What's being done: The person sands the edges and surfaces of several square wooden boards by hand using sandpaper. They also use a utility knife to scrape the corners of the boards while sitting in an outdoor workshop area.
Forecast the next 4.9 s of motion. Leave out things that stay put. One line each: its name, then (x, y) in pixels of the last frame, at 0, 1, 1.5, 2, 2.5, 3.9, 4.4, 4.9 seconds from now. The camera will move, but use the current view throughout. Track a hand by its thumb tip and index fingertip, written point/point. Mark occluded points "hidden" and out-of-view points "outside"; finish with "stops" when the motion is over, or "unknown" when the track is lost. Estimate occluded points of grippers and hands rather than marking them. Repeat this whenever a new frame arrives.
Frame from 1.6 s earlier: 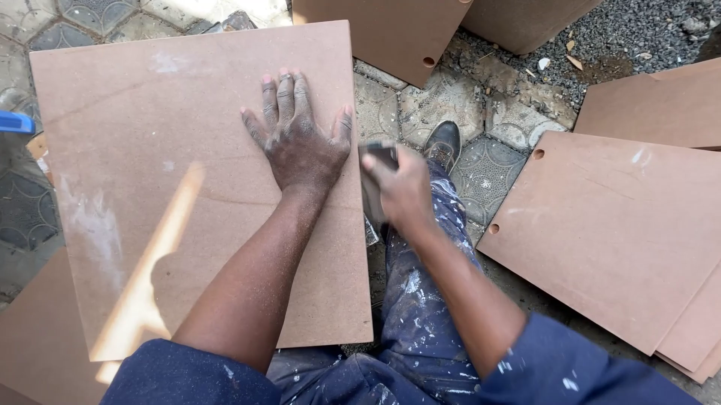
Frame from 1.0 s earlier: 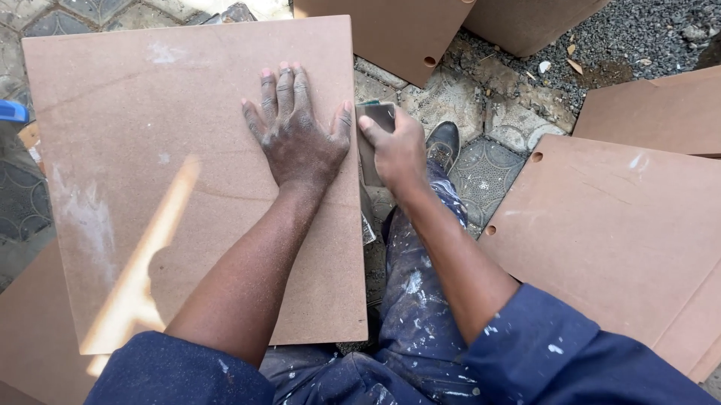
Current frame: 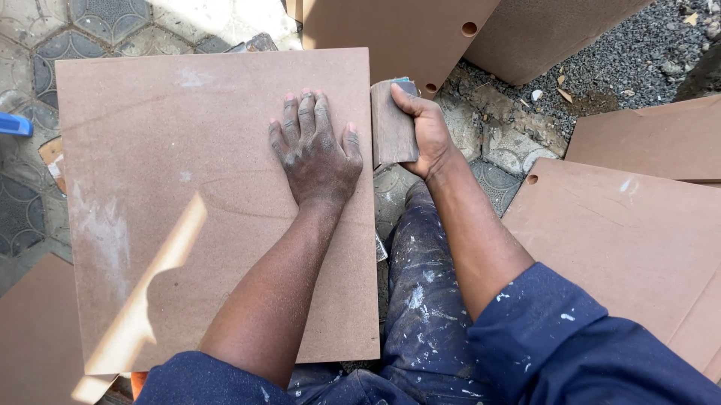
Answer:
folded dark sandpaper: (393, 121) (395, 166) (391, 187) (390, 130) (387, 96) (390, 92) (389, 128) (390, 123)
left hand: (351, 129)/(320, 97) (353, 129)/(321, 94) (357, 129)/(321, 97) (360, 131)/(324, 98) (361, 132)/(330, 99) (349, 66)/(343, 88) (350, 63)/(342, 81) (346, 59)/(339, 83)
right hand: (386, 92)/(379, 91) (398, 154)/(376, 153) (381, 198)/(387, 165) (369, 116)/(381, 116) (372, 80)/(381, 78) (376, 82)/(388, 75) (378, 118)/(384, 113) (381, 110)/(386, 105)

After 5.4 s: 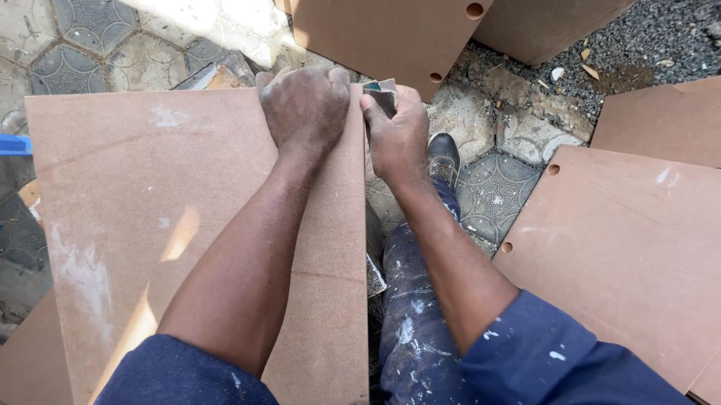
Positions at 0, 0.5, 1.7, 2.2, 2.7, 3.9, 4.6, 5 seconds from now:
folded dark sandpaper: (380, 106) (379, 144) (378, 179) (382, 161) (378, 164) (382, 155) (389, 137) (389, 120)
right hand: (367, 98)/(370, 91) (364, 137)/(369, 134) (366, 175)/(359, 171) (370, 155)/(373, 125) (365, 157)/(375, 127) (367, 145)/(374, 111) (385, 112)/(380, 98) (371, 90)/(382, 99)

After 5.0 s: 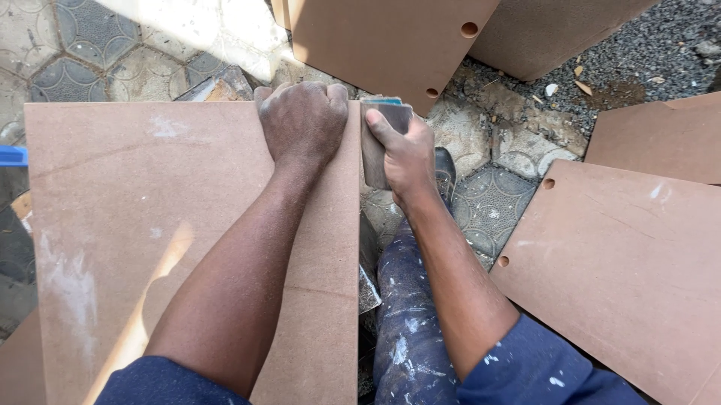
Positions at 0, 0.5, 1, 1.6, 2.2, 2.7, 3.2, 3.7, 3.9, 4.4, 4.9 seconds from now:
folded dark sandpaper: (383, 137) (379, 161) (378, 153) (383, 165) (385, 124) (386, 173) (377, 155) (376, 146) (375, 183) (383, 147) (385, 139)
left hand: (326, 87)/(323, 105) (332, 92)/(327, 113) (328, 89)/(325, 108) (328, 89)/(324, 110) (329, 85)/(324, 105) (327, 69)/(326, 103) (327, 80)/(325, 112) (323, 84)/(321, 110) (322, 78)/(325, 117) (341, 92)/(339, 108) (341, 75)/(342, 108)
right hand: (365, 109)/(376, 117) (356, 103)/(365, 112) (361, 140)/(369, 144) (360, 130)/(365, 144) (370, 94)/(377, 98) (387, 154)/(380, 147) (362, 144)/(359, 173) (360, 137)/(370, 111) (357, 178)/(354, 182) (376, 132)/(375, 160) (387, 118)/(381, 114)

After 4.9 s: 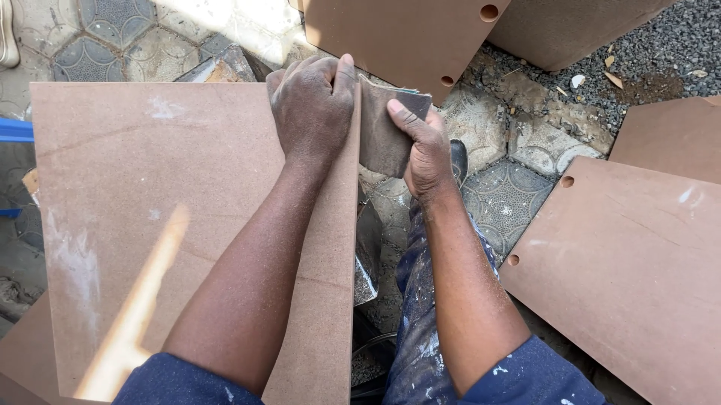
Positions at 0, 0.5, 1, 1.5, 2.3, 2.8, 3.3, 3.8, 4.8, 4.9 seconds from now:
folded dark sandpaper: (391, 127) (390, 119) (390, 123) (386, 116) (389, 144) (388, 130) (409, 131) (403, 130) (393, 253) (389, 241)
left hand: (346, 56)/(346, 92) (337, 49)/(346, 76) (338, 46)/(352, 79) (341, 49)/(345, 81) (338, 45)/(343, 77) (338, 43)/(344, 76) (355, 84)/(362, 75) (364, 118)/(349, 68) (354, 189)/(301, 143) (358, 192)/(301, 145)
right hand: (393, 104)/(388, 100) (372, 111)/(399, 63) (371, 111)/(382, 98) (371, 102)/(374, 84) (368, 136)/(369, 123) (368, 114)/(372, 97) (391, 111)/(398, 91) (383, 111)/(390, 90) (372, 236)/(383, 233) (367, 228)/(379, 227)

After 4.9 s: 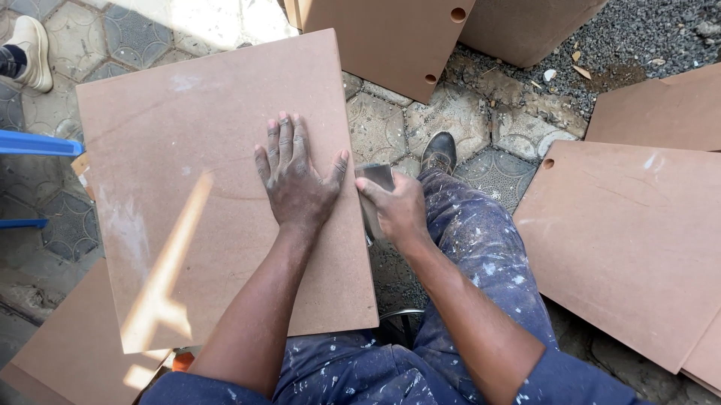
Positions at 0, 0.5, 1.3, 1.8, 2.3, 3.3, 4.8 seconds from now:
folded dark sandpaper: (375, 196) (373, 189) (376, 219) (376, 215) (377, 216) (375, 199) (428, 206)
left hand: (346, 153)/(298, 118) (348, 154)/(299, 119) (344, 152)/(301, 119) (345, 153)/(299, 118) (341, 150)/(300, 116) (337, 143)/(297, 113) (380, 203)/(354, 157)
right hand: (356, 183)/(366, 186) (351, 171)/(362, 176) (354, 201)/(364, 209) (357, 198)/(368, 204) (356, 199)/(365, 209) (352, 184)/(362, 196) (408, 194)/(418, 188)

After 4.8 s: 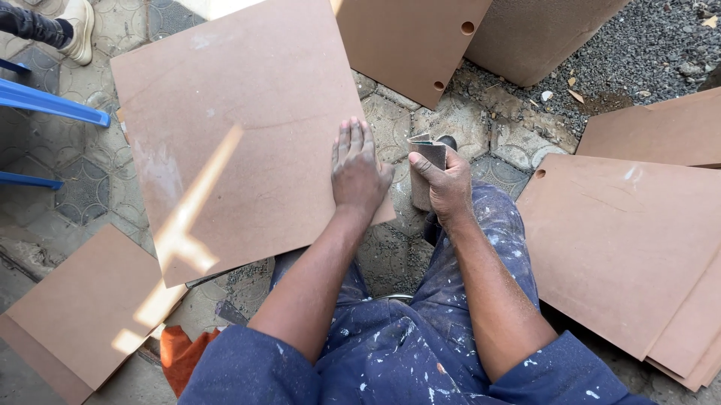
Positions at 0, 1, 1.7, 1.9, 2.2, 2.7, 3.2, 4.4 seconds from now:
square brown board with white smudges: (248, 133) (251, 128) (247, 121) (244, 122) (239, 127) (235, 124) (230, 126) (244, 130)
folded dark sandpaper: (426, 169) (425, 170) (400, 169) (414, 201) (383, 137) (379, 150) (363, 144) (400, 159)
left hand: (384, 168)/(366, 126) (404, 198)/(399, 190) (370, 140)/(335, 109) (371, 141)/(337, 108) (349, 139)/(337, 111) (330, 118)/(329, 99) (328, 111)/(316, 86) (355, 128)/(326, 98)
right hand: (410, 157)/(418, 153) (413, 154)/(419, 154) (374, 166)/(382, 171) (397, 193)/(407, 194) (375, 139)/(379, 136) (367, 159)/(368, 138) (364, 162)/(356, 139) (381, 156)/(391, 140)

